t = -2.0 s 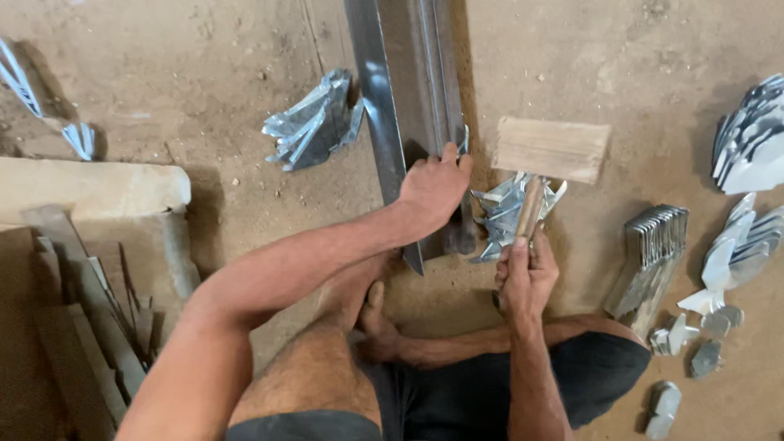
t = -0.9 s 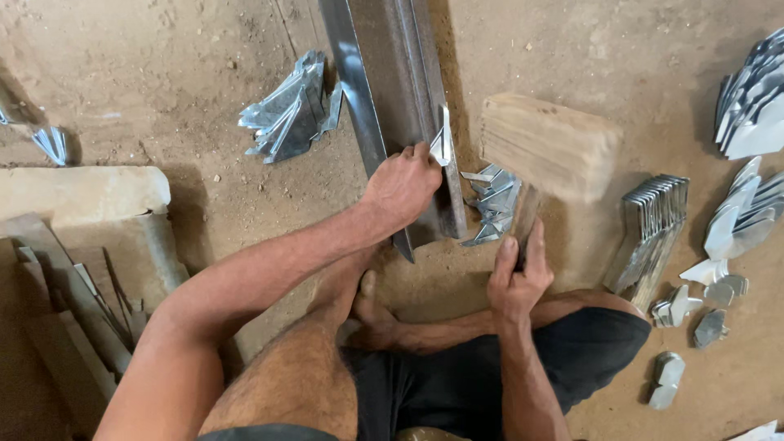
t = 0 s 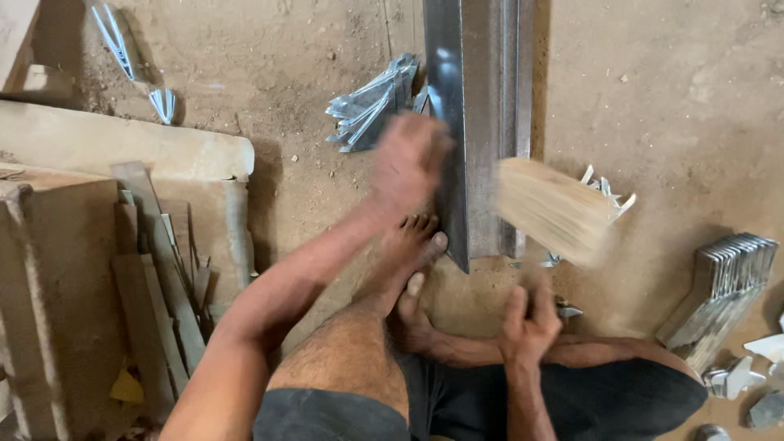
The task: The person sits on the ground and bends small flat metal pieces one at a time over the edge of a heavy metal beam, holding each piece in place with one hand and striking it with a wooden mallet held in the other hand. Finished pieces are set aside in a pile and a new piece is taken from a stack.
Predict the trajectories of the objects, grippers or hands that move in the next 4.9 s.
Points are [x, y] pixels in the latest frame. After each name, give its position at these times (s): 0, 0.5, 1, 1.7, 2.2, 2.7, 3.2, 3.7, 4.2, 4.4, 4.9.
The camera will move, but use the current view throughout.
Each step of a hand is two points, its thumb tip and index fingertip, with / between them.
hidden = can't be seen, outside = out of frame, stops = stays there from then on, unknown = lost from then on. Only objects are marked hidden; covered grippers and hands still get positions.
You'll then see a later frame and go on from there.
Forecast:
wooden mallet: [551, 218] [537, 192] [578, 199] [555, 166] [766, 399] [693, 294] [603, 160] [644, 175] [628, 205] [656, 184] [624, 187]
small pointed sheet metal piece: hidden hidden [455, 183] [455, 182] [458, 180] [458, 176] [455, 178] [455, 180] [517, 169] [502, 147] [502, 151]
left hand: [448, 144]/[446, 131] [392, 145]/[393, 133] [455, 188]/[462, 160] [452, 185]/[458, 165] [452, 184]/[458, 163] [451, 183]/[452, 167] [456, 178]/[448, 166] [458, 170]/[442, 171] [499, 168]/[500, 154] [499, 125]/[500, 109] [497, 135]/[491, 118]
right hand: [522, 287]/[542, 266] [516, 281]/[524, 261] [534, 285]/[531, 295] [536, 254]/[537, 265] [650, 375]/[602, 339] [593, 305]/[545, 294] [567, 251]/[534, 270] [562, 257]/[526, 269] [570, 285]/[563, 295] [596, 288]/[595, 278] [561, 273]/[568, 254]

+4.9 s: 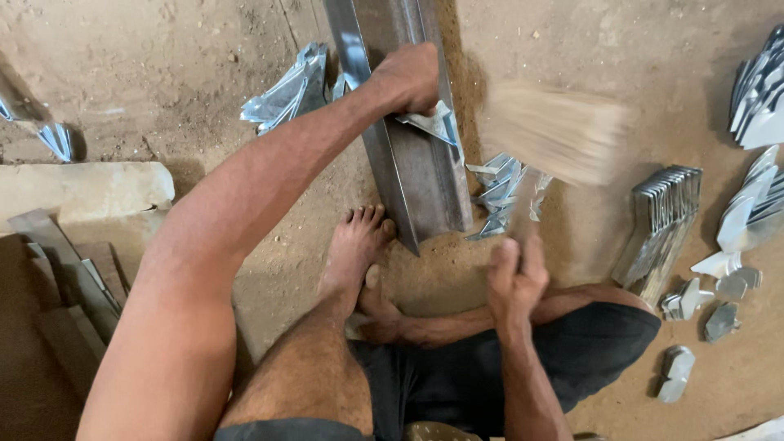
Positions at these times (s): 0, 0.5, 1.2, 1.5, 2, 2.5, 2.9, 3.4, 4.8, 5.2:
wooden mallet: [554, 142] [503, 159] [497, 168] [505, 167] [510, 154] [507, 164] [680, 255] [540, 165] [575, 153] [507, 118]
small pointed sheet metal piece: [437, 126] [440, 123] [392, 143] [385, 135] [388, 138] [389, 136] [388, 135] [387, 133] [386, 134] [382, 130]
left hand: [429, 111]/[420, 94] [430, 99]/[430, 82] [393, 150]/[390, 148] [376, 126]/[376, 126] [377, 129]/[372, 133] [378, 129]/[374, 132] [377, 128]/[375, 131] [379, 125]/[378, 125] [388, 138]/[362, 117] [391, 134]/[364, 108]
right hand: [511, 236]/[516, 217] [496, 241]/[516, 219] [475, 216]/[500, 191] [491, 222]/[503, 219] [492, 247]/[500, 254] [491, 240]/[504, 250] [566, 269]/[528, 262] [482, 239]/[490, 238] [504, 225]/[474, 246] [493, 203]/[474, 224]

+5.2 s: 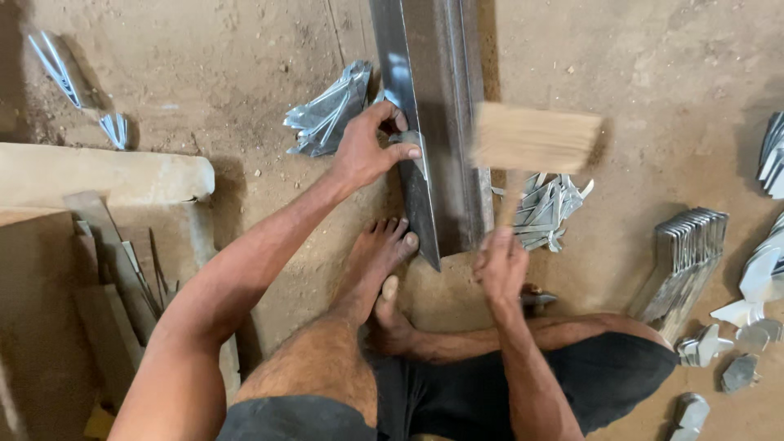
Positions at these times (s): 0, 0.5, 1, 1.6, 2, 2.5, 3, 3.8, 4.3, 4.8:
wooden mallet: [534, 147] [582, 158] [566, 184] [542, 179] [593, 208] [491, 192] [553, 190] [610, 227] [635, 199] [676, 247]
small pointed sheet metal piece: [413, 147] [484, 145] [475, 163] [475, 159] hidden hidden hidden hidden hidden hidden
left hand: [421, 152]/[398, 125] [461, 186]/[475, 162] [445, 199]/[451, 181] [445, 197]/[450, 181] [469, 195]/[476, 184] [349, 129]/[344, 104] [413, 188]/[421, 165] stops
right hand: [514, 228]/[492, 247] [543, 246]/[554, 223] [524, 255]/[550, 233] [520, 252]/[547, 227] [532, 280]/[560, 257] [475, 268]/[500, 240] [502, 275]/[516, 267] [520, 271]/[519, 264] [562, 295]/[548, 302] [579, 311]/[546, 297]

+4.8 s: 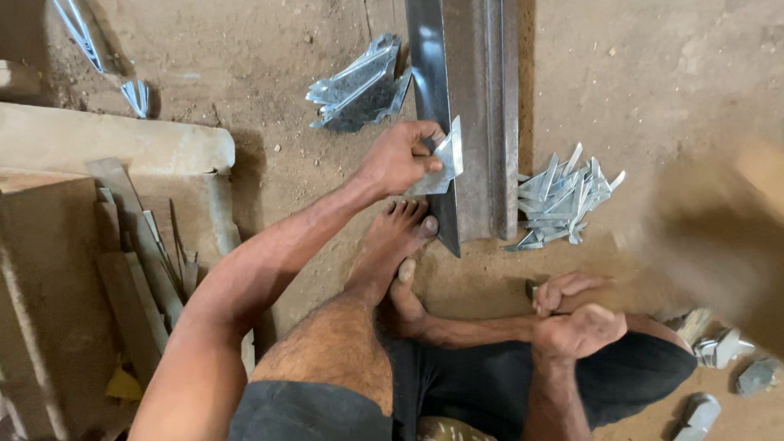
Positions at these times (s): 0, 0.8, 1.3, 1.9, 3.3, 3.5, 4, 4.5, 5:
wooden mallet: [710, 245] [707, 227] [518, 160] [612, 177] [553, 162] [541, 173] [541, 173] [603, 196] [545, 180]
small pointed sheet metal piece: [442, 164] [445, 158] [445, 154] [520, 142] [496, 126] [481, 129] [442, 139] stops
left hand: [440, 167]/[442, 152] [446, 162]/[437, 150] [449, 159]/[431, 155] [486, 140]/[487, 124] [490, 96]/[494, 89] [472, 246]/[485, 223] [441, 143]/[438, 145] [432, 126]/[435, 131] [432, 130]/[430, 133]
right hand: [599, 305]/[565, 289] [598, 270]/[547, 266] [513, 246]/[507, 260] [558, 253]/[555, 265] [536, 245]/[562, 222] [508, 258]/[534, 229] [524, 230]/[557, 206] [532, 260]/[530, 261] [524, 256]/[536, 255]

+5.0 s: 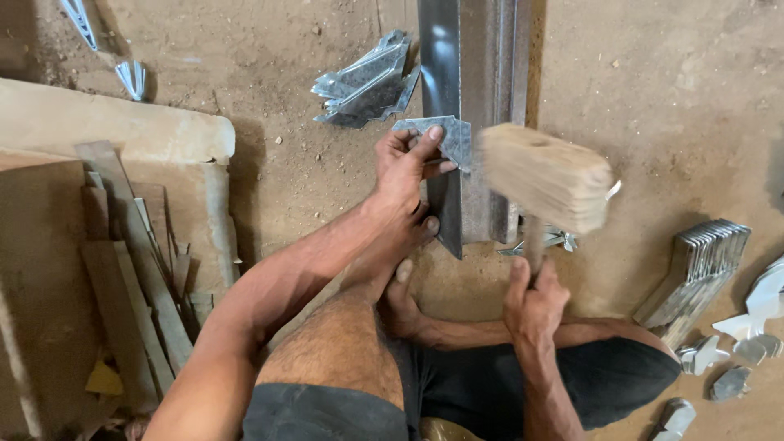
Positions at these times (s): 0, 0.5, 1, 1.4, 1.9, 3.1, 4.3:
wooden mallet: [543, 186] [718, 288] [561, 189] [547, 138] [767, 325] [598, 161] [583, 168]
small pointed sheet metal piece: [446, 138] [446, 138] [447, 137] [443, 134] [453, 134] [514, 143] [503, 148]
left hand: [436, 131]/[433, 133] [438, 127]/[441, 132] [439, 128]/[444, 129] [438, 125]/[439, 131] [451, 130]/[431, 101] [483, 152]/[493, 131] [466, 182]/[472, 168]
right hand: [519, 260]/[530, 260] [608, 302]/[568, 291] [522, 252]/[513, 252] [528, 222]/[512, 247] [680, 354]/[607, 314] [545, 234]/[527, 242] [547, 254]/[543, 249]

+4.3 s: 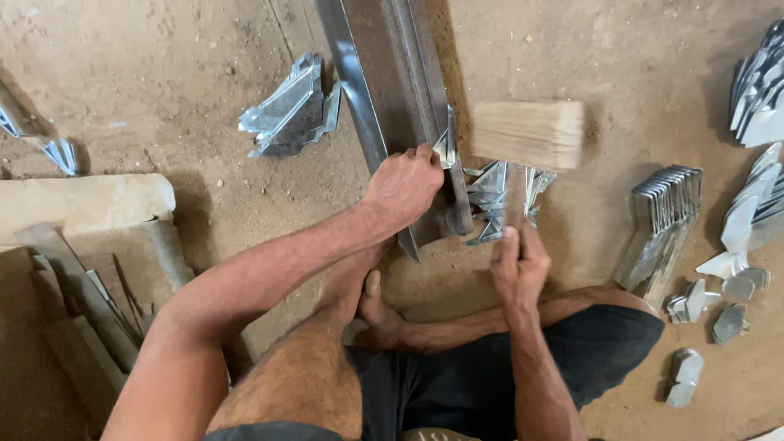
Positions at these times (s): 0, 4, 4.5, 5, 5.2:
wooden mallet: [524, 145] hidden hidden [472, 93] [473, 119]

